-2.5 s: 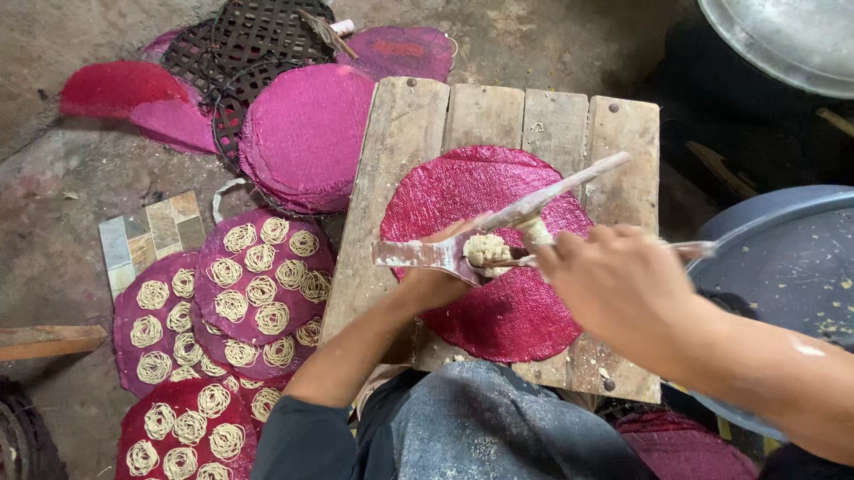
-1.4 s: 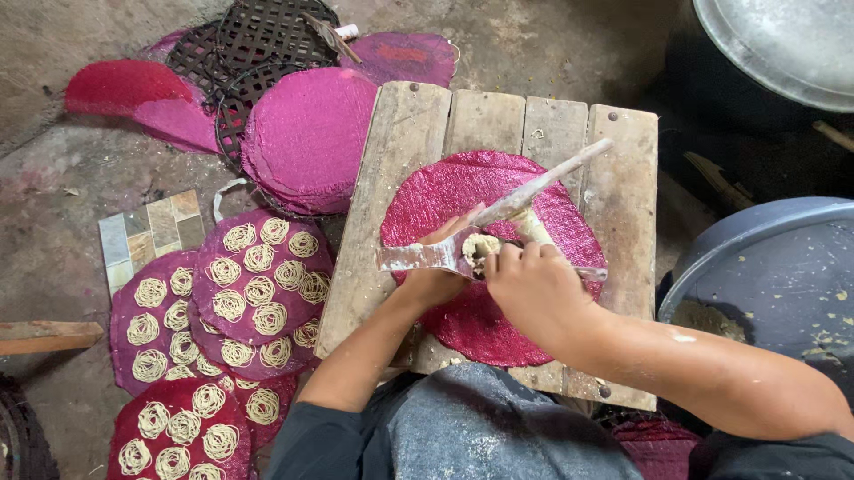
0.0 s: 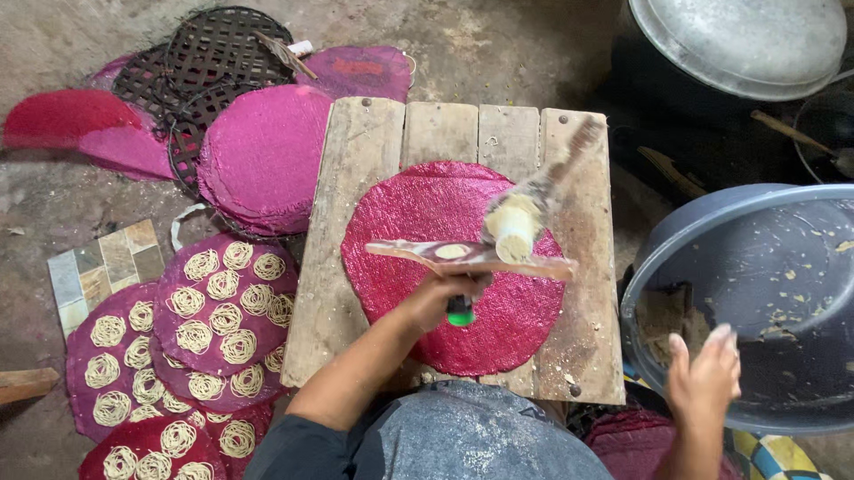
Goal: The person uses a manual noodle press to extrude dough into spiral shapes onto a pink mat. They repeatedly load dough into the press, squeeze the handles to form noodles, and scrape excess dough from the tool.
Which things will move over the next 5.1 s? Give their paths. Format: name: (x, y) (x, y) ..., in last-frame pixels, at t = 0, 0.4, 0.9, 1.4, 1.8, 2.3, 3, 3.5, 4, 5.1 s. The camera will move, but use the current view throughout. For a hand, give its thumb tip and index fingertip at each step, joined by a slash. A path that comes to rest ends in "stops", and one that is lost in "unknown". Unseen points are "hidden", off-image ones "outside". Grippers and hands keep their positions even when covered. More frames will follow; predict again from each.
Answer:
noodle press barrel with wooden handles and green nozzle: (454, 260) (470, 328) (443, 340) (418, 285) (419, 275) (404, 261) (414, 247) (448, 222) (476, 243) (472, 230)
wooden press plunger with white piston: (518, 216) (573, 314) (460, 360) (500, 249) (452, 240) (432, 233) (447, 220) (497, 213) (532, 245) (523, 234)
left hand: (477, 292)/(481, 286) (484, 372)/(503, 327) (468, 364)/(481, 339) (299, 269)/(357, 152) (303, 205)/(318, 198) (292, 192)/(309, 193) (378, 216)/(393, 223) (376, 304)/(385, 287) (403, 326)/(398, 320) (371, 287)/(384, 245)
right hand: (679, 328)/(729, 316) (618, 306)/(592, 211) (468, 378)/(451, 326) (538, 281)/(486, 311) (516, 257)/(511, 257) (480, 256)/(506, 250) (479, 244)/(485, 237) (527, 246)/(511, 244) (552, 287)/(508, 251) (540, 272)/(490, 253)

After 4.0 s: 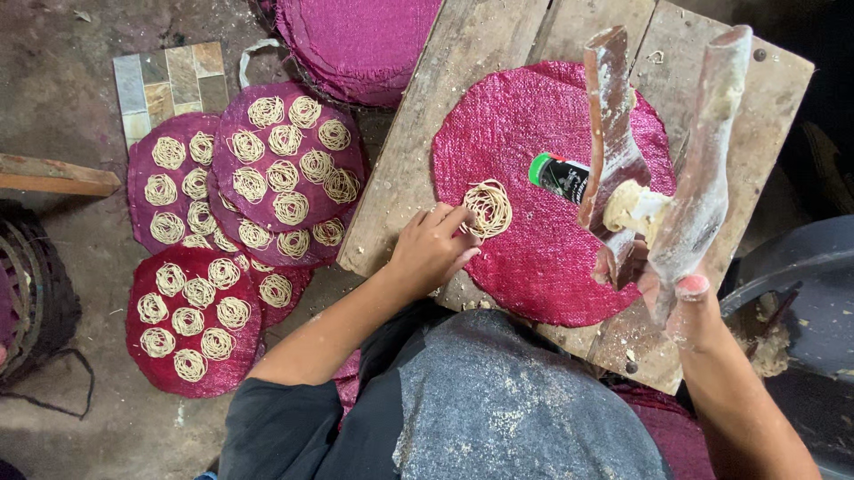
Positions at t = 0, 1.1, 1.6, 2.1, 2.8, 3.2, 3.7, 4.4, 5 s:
noodle press barrel with wooden handles and green nozzle: (607, 193) (611, 177) (513, 124) (506, 97) (520, 95) (532, 77) (569, 81) (565, 83) (592, 65)
wooden press plunger with white piston: (685, 220) (682, 204) (563, 89) (545, 63) (559, 69) (577, 57) (613, 47) (607, 47) (638, 34)
left hand: (477, 255)/(472, 247) (453, 202)/(485, 159) outside outside (463, 29)/(497, 66) (468, 114)/(480, 82) outside outside outside/(572, 55)
right hand: (701, 284)/(637, 214) (697, 262)/(614, 210) (608, 124)/(610, 135) (580, 95)/(585, 145) (597, 99)/(604, 99) (606, 90)/(608, 86) (655, 78)/(651, 104) (642, 76)/(634, 108) (676, 65)/(670, 64)

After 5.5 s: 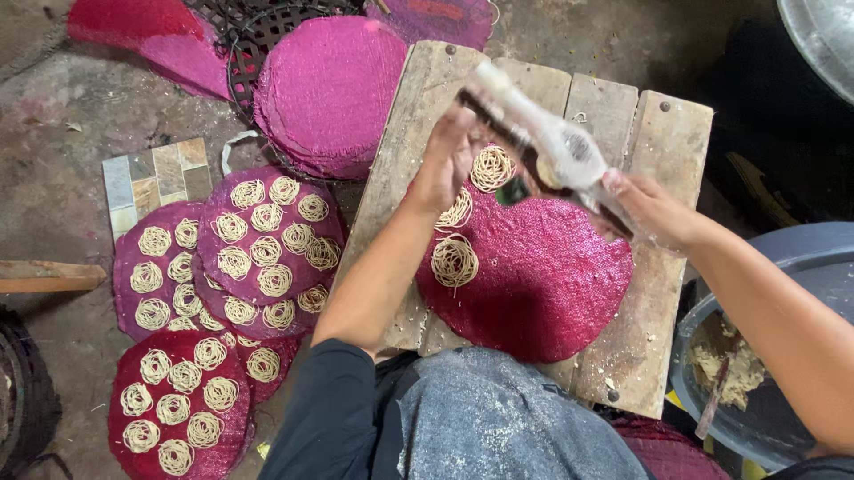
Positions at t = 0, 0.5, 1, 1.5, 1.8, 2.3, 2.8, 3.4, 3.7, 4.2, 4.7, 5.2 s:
noodle press barrel with wooden handles and green nozzle: (536, 173) (498, 221) (512, 215) (523, 193) (538, 169) (502, 332) (487, 268) (620, 313) (625, 304) (575, 270) (548, 241) (572, 258)
wooden press plunger with white piston: (571, 151) (525, 194) (539, 187) (551, 169) (569, 159) (559, 387) (639, 451) (703, 313) (707, 305) (653, 260) (615, 211) (611, 201)
wooden dough scraper stick: (718, 384) (718, 384) (718, 384) (718, 384) (718, 384) (718, 384) (718, 384) (726, 386) (768, 398) (726, 339) (686, 300) (649, 267)
left hand: (464, 108)/(487, 98) (401, 122)/(429, 147) (417, 125)/(439, 142) (484, 155)/(497, 167) (487, 181)/(492, 166) (511, 373)/(545, 348) (505, 323)/(528, 304) (623, 350)/(633, 336) (628, 342)/(628, 331) (584, 308)/(593, 300) (563, 282)/(567, 262) (586, 288)/(592, 221)
right hand: (608, 176)/(585, 203) (552, 218)/(560, 222) (576, 209)/(584, 213) (590, 191)/(589, 189) (597, 184)/(605, 171) (591, 416)/(611, 303) (699, 476)/(712, 435) (708, 397)/(752, 399) (783, 448)/(773, 431) (746, 382)/(763, 345) (704, 344)/(688, 317) (669, 311)/(681, 275)

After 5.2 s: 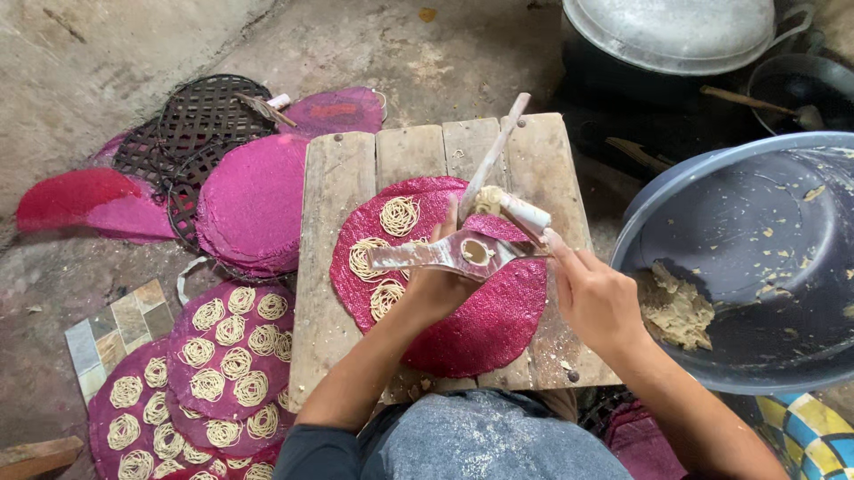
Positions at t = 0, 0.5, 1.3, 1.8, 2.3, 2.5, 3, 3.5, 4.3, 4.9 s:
noodle press barrel with wooden handles and green nozzle: (474, 253) (464, 251) (438, 245) (458, 243) (446, 246) (449, 235) (454, 262) (463, 274) (478, 298) (423, 276)
wooden press plunger with white piston: (483, 197) (470, 191) (448, 184) (467, 182) (459, 182) (459, 178) (485, 206) (497, 219) (534, 248) (453, 226)
wooden dough scraper stick: (531, 237) (526, 229) (498, 250) (517, 267) (502, 264) (516, 288) (718, 315) (680, 312) (573, 306) (498, 258)
left hand: (494, 274)/(476, 218) (482, 273)/(437, 199) (455, 238)/(441, 213) (475, 245)/(442, 196) (443, 230)/(434, 189) (452, 234)/(434, 191) (477, 279)/(472, 265) (488, 292)/(483, 277) (507, 311)/(503, 262) (445, 283)/(430, 232)
right hand: (559, 266)/(553, 234) (557, 248)/(541, 223) (533, 272)/(522, 244) (551, 288)/(532, 258) (536, 285)/(521, 259) (547, 315)/(535, 283) (733, 342)/(732, 344) (656, 334)/(658, 341) (598, 311)/(581, 303) (539, 273)/(519, 256)

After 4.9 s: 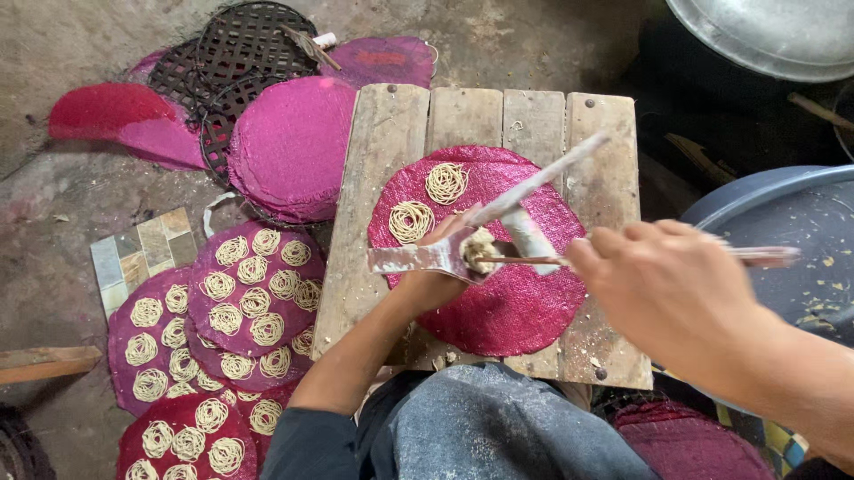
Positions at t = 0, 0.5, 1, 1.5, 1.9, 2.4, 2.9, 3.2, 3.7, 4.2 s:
noodle press barrel with wooden handles and green nozzle: (470, 255) (469, 256) (455, 221) (471, 203) (445, 204) (528, 300) (476, 324) (465, 286) (579, 209) (653, 245)
wooden press plunger with white piston: (511, 208) (520, 200) (474, 152) (482, 131) (483, 154) (627, 286) (544, 345) (543, 284) (631, 268) (698, 311)
wooden dough scraper stick: (600, 260) (590, 254) (509, 217) (517, 236) (752, 299) (702, 346) stops
round shiny pink mat: (480, 260) (480, 260) (480, 260) (480, 260) (480, 260) (480, 260) (480, 260) (480, 260) (487, 232) (481, 212)
left hand: (491, 266)/(485, 211) (486, 256)/(481, 201) (466, 217)/(453, 182) (485, 211)/(440, 146) (474, 225)/(474, 215) (534, 344)/(563, 320) (497, 334)/(491, 308) (483, 314)/(496, 286) (392, 174)/(383, 162) (456, 115)/(454, 97)
right hand: (610, 276)/(589, 254) (574, 274)/(563, 245) (537, 246)/(519, 204) (536, 261)/(526, 227) (723, 297)/(766, 275) (691, 288)/(712, 211) (519, 351)/(514, 306) (566, 315)/(542, 248) (594, 317)/(581, 249) (632, 346)/(632, 279)

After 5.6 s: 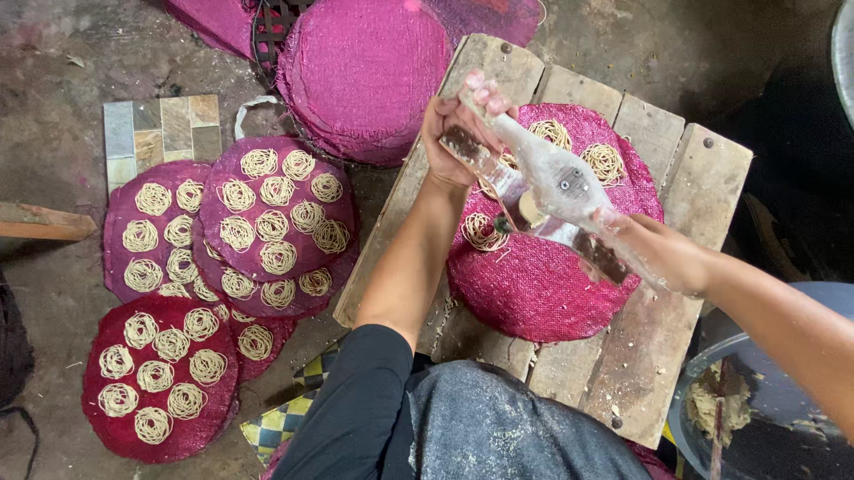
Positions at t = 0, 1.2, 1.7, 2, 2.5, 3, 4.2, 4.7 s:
noodle press barrel with wooden handles and green nozzle: (520, 207) (534, 183) (523, 273) (531, 277) (538, 262) (536, 246) (571, 244) (586, 238)
wooden press plunger with white piston: (564, 184) (585, 181) (563, 262) (573, 266) (577, 251) (579, 243) (605, 236) (622, 228)
left hand: (447, 90)/(479, 83) (473, 196)/(477, 165) (451, 174)/(480, 176) (456, 183)/(486, 185) (463, 170)/(492, 173) (480, 228)/(490, 218) (498, 121)/(531, 147) (529, 138)/(581, 166)
right hand: (605, 217)/(604, 223) (618, 222)/(617, 214) (599, 292)/(607, 288) (610, 292)/(607, 301) (611, 278)/(616, 278) (613, 279)/(613, 259) (637, 263)/(619, 281) (660, 260)/(655, 249)

